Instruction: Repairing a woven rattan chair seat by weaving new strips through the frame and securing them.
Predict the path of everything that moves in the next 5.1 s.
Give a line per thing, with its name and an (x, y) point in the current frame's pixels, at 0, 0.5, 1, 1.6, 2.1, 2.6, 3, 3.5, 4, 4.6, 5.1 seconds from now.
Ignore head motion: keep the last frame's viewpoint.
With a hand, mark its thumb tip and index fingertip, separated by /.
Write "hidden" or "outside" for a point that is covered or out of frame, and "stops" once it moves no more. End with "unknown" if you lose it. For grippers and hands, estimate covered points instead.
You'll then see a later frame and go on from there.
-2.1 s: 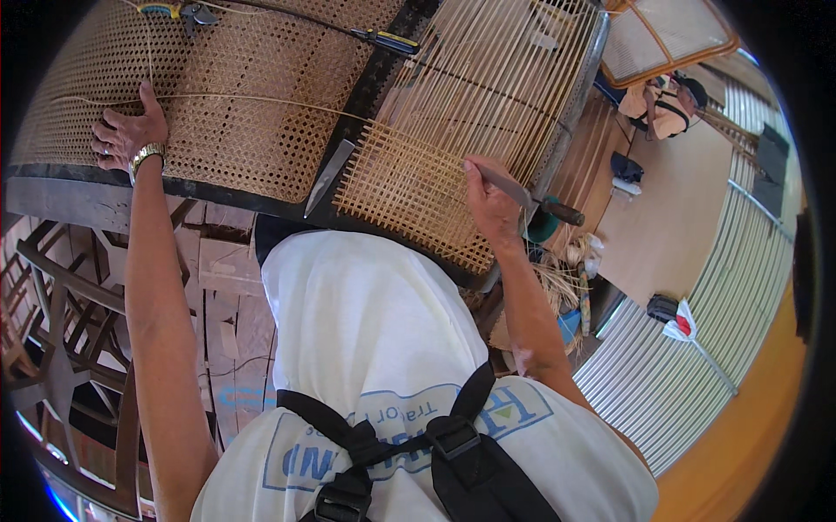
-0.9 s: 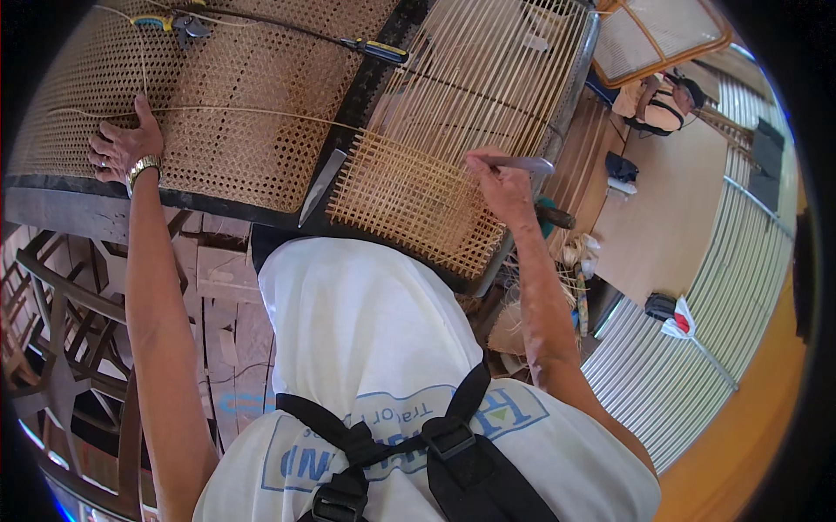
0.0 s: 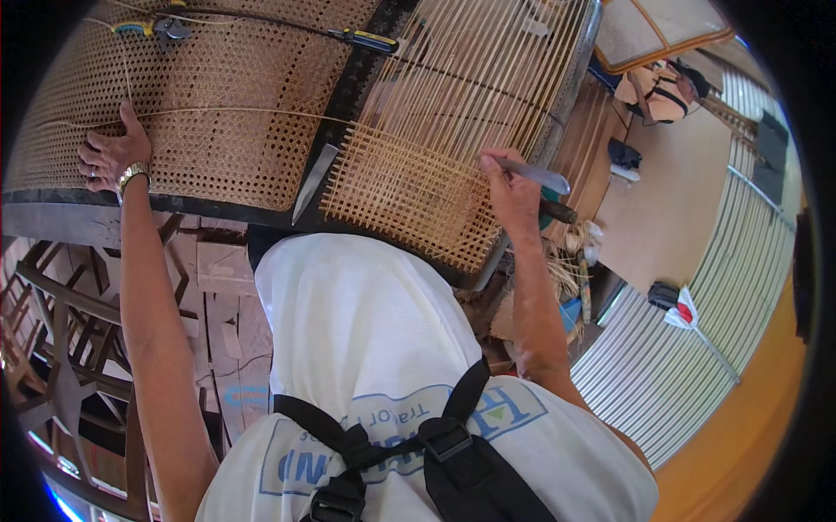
long flat steel blade: (528, 172) (520, 181) (474, 209) (393, 218) (550, 147) (549, 167) (553, 152) (557, 155) (552, 166) (539, 197) (554, 166)
left hand: (129, 103)/(85, 135) (130, 103)/(86, 134) (294, 181)/(275, 134) (334, 193)/(328, 196) (305, 101)/(311, 78) (79, 93)/(54, 106) (72, 131)/(55, 134) stops
right hand: (484, 157)/(483, 155) (474, 165)/(472, 164) (420, 217)/(422, 207) (424, 235)/(421, 216) (549, 172)/(548, 159) (545, 180)/(542, 172) (547, 173)/(544, 163) (547, 177)/(546, 168) (559, 183)/(558, 173) stops

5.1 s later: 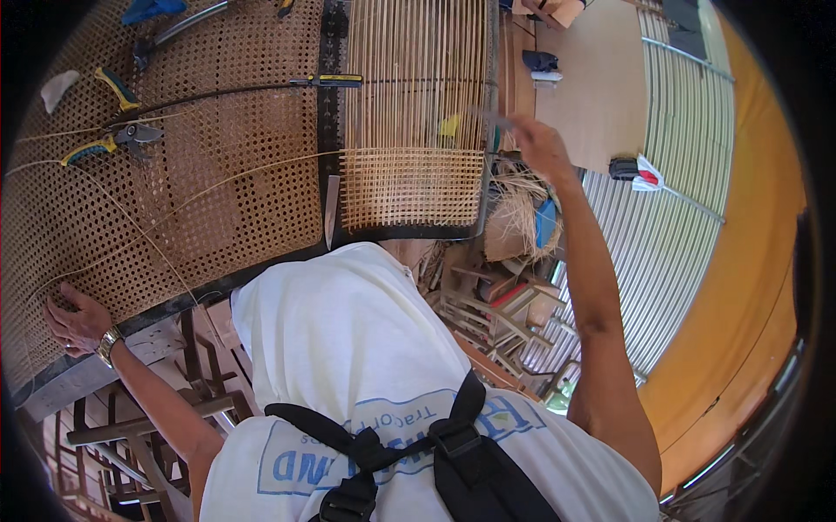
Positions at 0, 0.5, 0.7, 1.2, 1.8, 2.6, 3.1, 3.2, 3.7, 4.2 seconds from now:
long flat steel blade: (503, 121) (518, 124) (520, 129) (479, 142) (450, 142) (443, 144) (446, 99) (439, 140) (431, 138) (426, 102)
right hand: (511, 136)/(507, 128) (526, 139)/(520, 133) (529, 138)/(523, 129) (493, 133)/(487, 126) (467, 134)/(462, 127) (458, 125)/(452, 120) (453, 118)/(448, 113) (454, 125)/(448, 121) (442, 135)/(438, 131) (435, 115)/(431, 107)

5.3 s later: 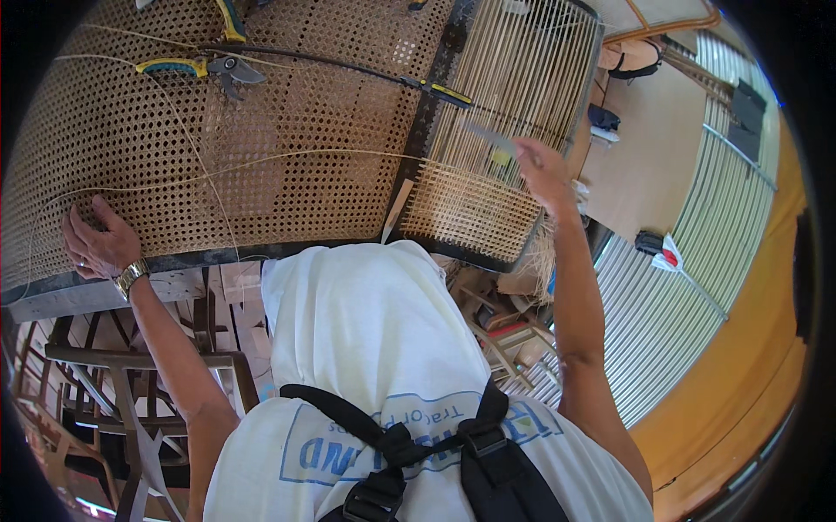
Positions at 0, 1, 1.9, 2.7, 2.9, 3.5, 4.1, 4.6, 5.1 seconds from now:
long flat steel blade: (502, 142) (506, 173) (514, 166) (284, 125) (263, 143) (273, 120) stops
small blue plastic pouch: hidden hidden hidden outside outside outside outside (399, 149) (528, 195)
right hand: (511, 156)/(506, 150) (526, 166)/(522, 159) (521, 170)/(516, 164) (325, 143)/(323, 146) (301, 154)/(300, 152) (406, 202)/(405, 194) outside (406, 155)/(409, 137) (507, 199)/(514, 189)

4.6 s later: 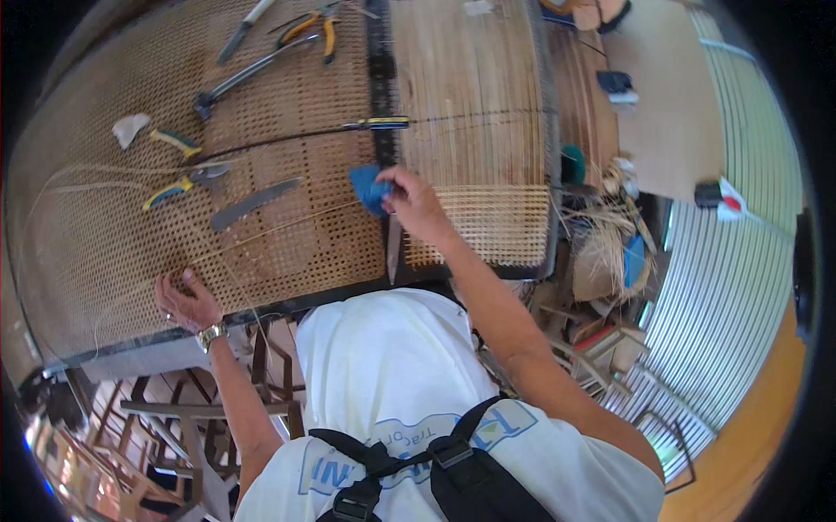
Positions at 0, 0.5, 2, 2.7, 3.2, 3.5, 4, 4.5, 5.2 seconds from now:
small blue plastic pouch: (370, 188) (524, 186) (524, 108) (322, 161) stops
left hand: (189, 271)/(167, 274) (183, 260)/(161, 265) (246, 245)/(220, 235) (375, 194)/(368, 183) (502, 382)/(506, 345) outside/(586, 512) (598, 499)/(598, 490) (632, 493)/(639, 469) (603, 464)/(618, 416)
right hand: (386, 191)/(382, 173) (512, 198)/(513, 185) (522, 120)/(523, 106) (378, 169)/(379, 141) (509, 270)/(506, 264) (509, 293)/(506, 288) (500, 288)/(496, 284) stops

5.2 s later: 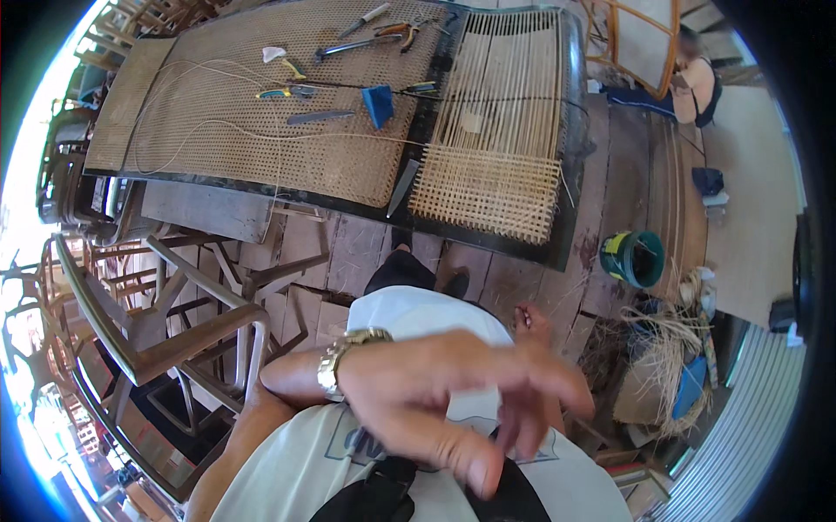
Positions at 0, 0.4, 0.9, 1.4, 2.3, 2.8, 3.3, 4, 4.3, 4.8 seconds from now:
small blue plastic pouch: (378, 104) (378, 104) (378, 104) (378, 104) (412, 51) stops
yellow and black screwdriver: (419, 87) (421, 88) (423, 88) (309, 181) (417, 60) (384, 112) (395, 112) (434, 114) stops
steel-handled hammer: (353, 46) (353, 46) (353, 46) (359, 46) (522, 379) (485, 391) (598, 296) (470, 187) (474, 174) (463, 176)
left hand: (483, 485)/(568, 397) (446, 114)/(433, 79) (427, 89)/(422, 86) (323, 170)/(321, 180) (404, 61)/(415, 46) (398, 110)/(393, 109) (412, 121)/(410, 112) (439, 123)/(439, 115) stops
right hand: (519, 313)/(518, 308) (498, 291)/(497, 286) (399, 47)/(397, 47) (343, 57)/(345, 48) (504, 375)/(510, 373) (490, 405)/(484, 408) (573, 352)/(596, 326) (463, 219)/(479, 206) (469, 205)/(481, 194) (454, 206)/(466, 194)

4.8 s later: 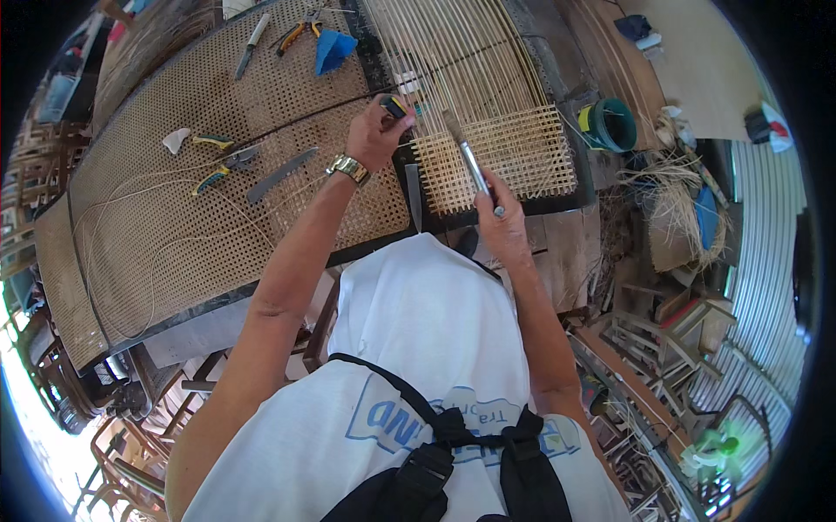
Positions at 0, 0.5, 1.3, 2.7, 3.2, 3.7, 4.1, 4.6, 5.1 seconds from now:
yellow and black screwdriver: (395, 108) (385, 110) (396, 117) (407, 112) (404, 108) (396, 110) (399, 112) (423, 102) (417, 97)
left hand: (413, 122)/(405, 110) (408, 121)/(399, 111) (414, 128)/(405, 118) (418, 123)/(412, 110) (419, 123)/(413, 111) (414, 121)/(408, 109) (415, 119)/(409, 109) (430, 117)/(425, 106) (432, 109)/(415, 99)
right hand: (477, 196)/(478, 176) (481, 187)/(479, 166) (484, 187)/(484, 165) (479, 186)/(478, 163) (487, 189)/(486, 170) (490, 181)/(487, 165) (492, 184)/(492, 166) (497, 173)/(494, 157) (501, 186)/(495, 171)

